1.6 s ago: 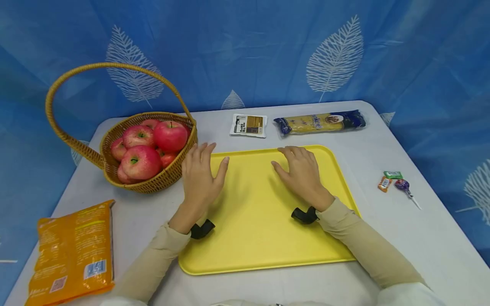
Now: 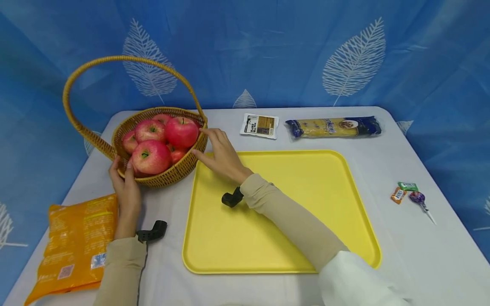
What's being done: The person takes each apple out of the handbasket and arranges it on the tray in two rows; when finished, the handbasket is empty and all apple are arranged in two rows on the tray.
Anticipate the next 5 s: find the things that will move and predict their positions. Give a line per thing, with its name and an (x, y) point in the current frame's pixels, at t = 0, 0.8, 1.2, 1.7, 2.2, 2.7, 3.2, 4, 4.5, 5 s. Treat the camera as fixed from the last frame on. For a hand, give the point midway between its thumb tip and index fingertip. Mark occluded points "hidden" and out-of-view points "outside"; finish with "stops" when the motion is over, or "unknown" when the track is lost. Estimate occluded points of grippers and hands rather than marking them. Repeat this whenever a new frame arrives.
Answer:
red apple: (182, 133) (182, 133) (178, 132) (178, 135) (181, 140) (200, 167) (206, 169) stops
right hand: (196, 140) (167, 127) (168, 129) (167, 132) (172, 139) (192, 172) (200, 177) (197, 174) (198, 169) (186, 164)

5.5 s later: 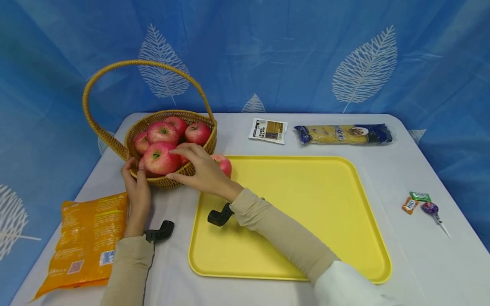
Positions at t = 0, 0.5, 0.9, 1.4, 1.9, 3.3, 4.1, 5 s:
red apple: (162, 158) (162, 158) (161, 158) (165, 157) (170, 157) (194, 147) (237, 142) (256, 168)
right hand: (170, 166) (159, 157) (156, 155) (158, 157) (161, 156) (187, 146) (231, 141) (252, 166)

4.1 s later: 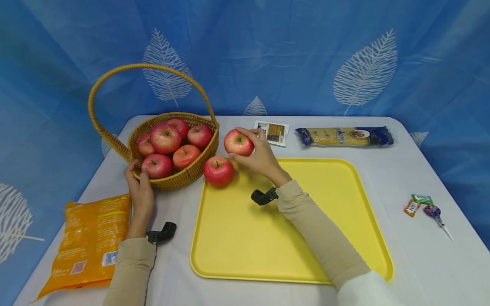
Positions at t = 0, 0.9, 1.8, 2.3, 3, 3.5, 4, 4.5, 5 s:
red apple: (239, 144) (258, 169) stops
right hand: (234, 142) (254, 167) (257, 163) (252, 160) (209, 159) (177, 151) (164, 137) (161, 130) (161, 132)

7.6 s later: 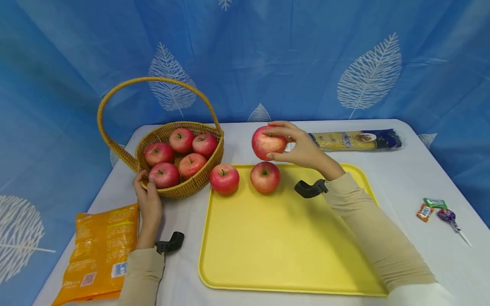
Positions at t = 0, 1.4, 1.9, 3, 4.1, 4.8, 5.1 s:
red apple: (269, 143) (308, 178) stops
right hand: (268, 145) (309, 176) (311, 175) (302, 171) (199, 166) (182, 158) (181, 161)

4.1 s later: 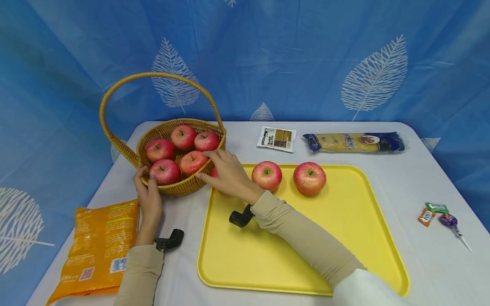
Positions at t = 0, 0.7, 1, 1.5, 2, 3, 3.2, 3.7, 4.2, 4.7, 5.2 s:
orange-red apple: (194, 163) (194, 163) (192, 164) (192, 163) (189, 161) (190, 157) (192, 156) (203, 157) (250, 151) (314, 146) (359, 173)
right hand: (201, 164) (184, 155) (183, 159) (186, 159) (183, 158) (184, 147) (186, 148) (195, 151) (242, 148) (308, 140) (354, 167)

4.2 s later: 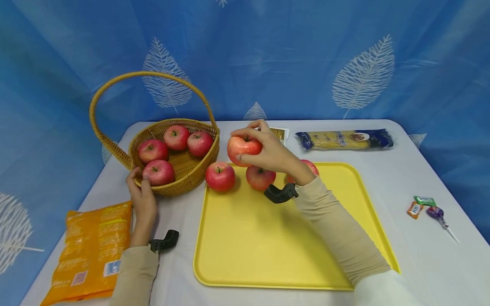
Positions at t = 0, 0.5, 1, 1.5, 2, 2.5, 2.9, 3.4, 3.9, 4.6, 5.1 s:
orange-red apple: (244, 149) (307, 143) (351, 169) (350, 178) stops
right hand: (236, 147) (301, 137) (346, 164) (345, 175) (348, 175) (355, 172) (345, 164) (289, 166) (230, 177) (176, 177) (162, 169)

